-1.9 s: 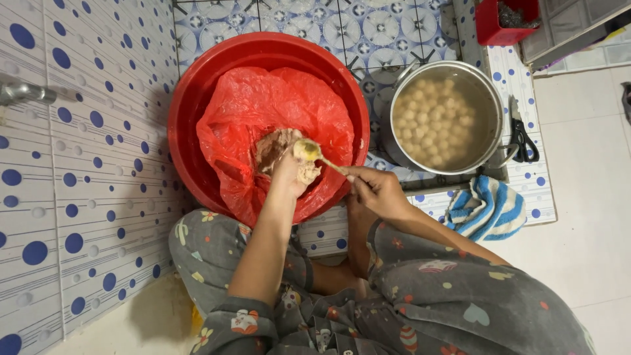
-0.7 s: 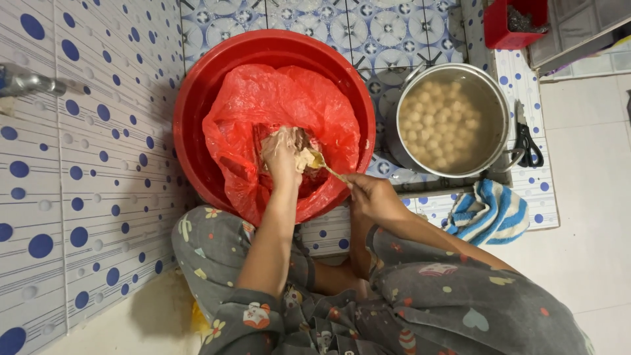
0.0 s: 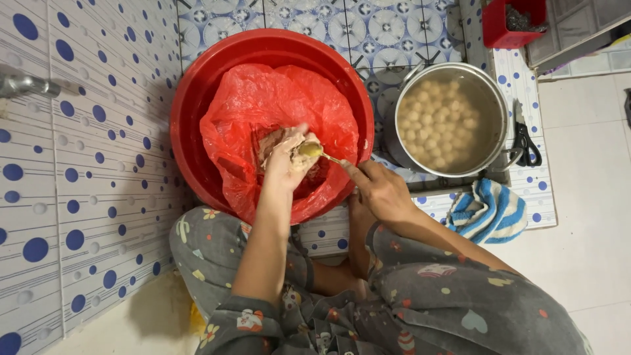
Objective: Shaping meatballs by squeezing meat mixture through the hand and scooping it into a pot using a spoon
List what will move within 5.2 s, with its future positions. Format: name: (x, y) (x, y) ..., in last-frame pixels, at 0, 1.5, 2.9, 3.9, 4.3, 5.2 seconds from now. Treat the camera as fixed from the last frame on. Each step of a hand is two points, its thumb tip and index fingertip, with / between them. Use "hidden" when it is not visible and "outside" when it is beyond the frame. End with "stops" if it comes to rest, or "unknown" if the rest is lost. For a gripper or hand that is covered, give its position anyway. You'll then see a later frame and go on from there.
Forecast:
gold metal spoon: (326, 157) (353, 143) (356, 140) (350, 136) (331, 137) (449, 151)
pale meat mixture: (278, 148) (271, 145) (271, 145) (271, 145) (271, 145) (292, 141)
pale round meatball: hidden (297, 151) (294, 149) (303, 147) (307, 146) (437, 126)
left hand: (300, 132)/(305, 126) (329, 157)/(308, 156) (326, 151)/(308, 155) (327, 149)/(310, 138) (334, 145)/(315, 140) (309, 147)/(305, 148)
right hand: (360, 176)/(345, 161) (379, 168)/(370, 158) (382, 166)/(373, 156) (380, 162)/(369, 154) (366, 164)/(352, 154) (453, 164)/(452, 158)

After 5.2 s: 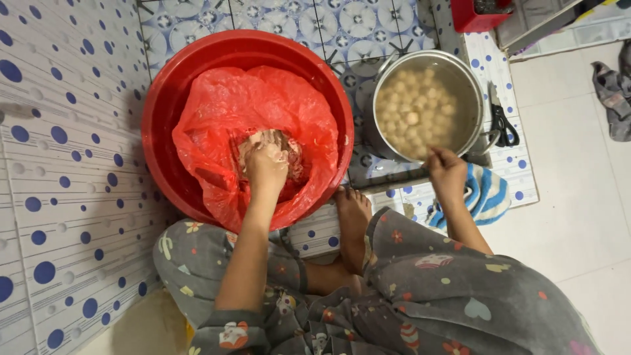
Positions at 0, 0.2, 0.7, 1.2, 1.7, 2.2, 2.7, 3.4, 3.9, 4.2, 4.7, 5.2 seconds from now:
gold metal spoon: (426, 141) (442, 129) (360, 136) (312, 171) (297, 180) (303, 147) (326, 138) (326, 139) (326, 139) (325, 138) (308, 144) (311, 164)
pale meat mixture: (266, 148) (267, 146) (262, 151) (258, 154) (264, 154) (256, 157) (251, 155) stops
pale round meatball: hidden hidden hidden hidden hidden hidden (280, 165) (278, 164) (276, 161) (280, 159) (285, 155) (292, 157)
left hand: (285, 151)/(281, 152) (289, 153)/(285, 156) (293, 145)/(277, 141) (297, 143)/(296, 152) (229, 142)/(257, 145) (246, 140)/(247, 147) (306, 163)/(290, 172) (309, 162)/(286, 177) (302, 161)/(287, 164) (295, 153)/(296, 161) (305, 158)/(296, 158) (304, 156)/(301, 156)
right hand: (431, 155)/(430, 148) (449, 153)/(447, 142) (386, 157)/(380, 150) (336, 178)/(326, 175) (332, 189)/(313, 178) (339, 172)/(326, 164) (358, 162)/(348, 153) (357, 162)/(349, 154) (357, 162)/(349, 153) (356, 163)/(348, 154) (347, 167)/(334, 159) (342, 179)/(331, 178)

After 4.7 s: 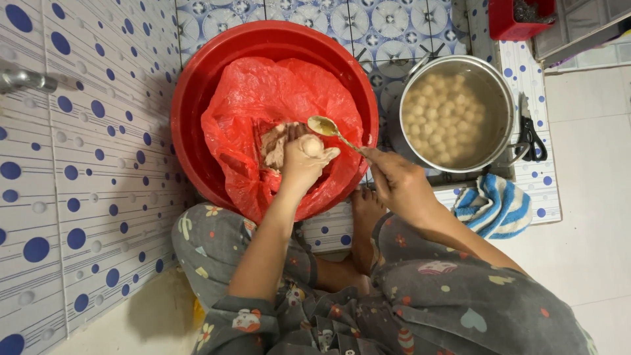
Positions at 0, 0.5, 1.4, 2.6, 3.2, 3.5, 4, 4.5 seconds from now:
gold metal spoon: (338, 135) (337, 156) (474, 144) (461, 119) (451, 119) (461, 117) (409, 131) (415, 160)
pale meat mixture: (275, 144) (275, 144) (296, 136) (286, 140) (287, 141) (282, 140) (294, 139) (312, 176)
left hand: (330, 150)/(322, 150) (329, 149)/(325, 149) (310, 146)/(304, 154) (294, 149)/(294, 150) (273, 147)/(268, 143) (264, 142)/(257, 144) (275, 163)/(273, 151) (295, 145)/(269, 108)
right hand: (374, 161)/(363, 152) (366, 174)/(356, 172) (479, 169)/(479, 161) (472, 148)/(470, 141) (468, 148)/(465, 141) (472, 144)/(471, 140) (422, 157)/(419, 152) (434, 184)/(429, 177)

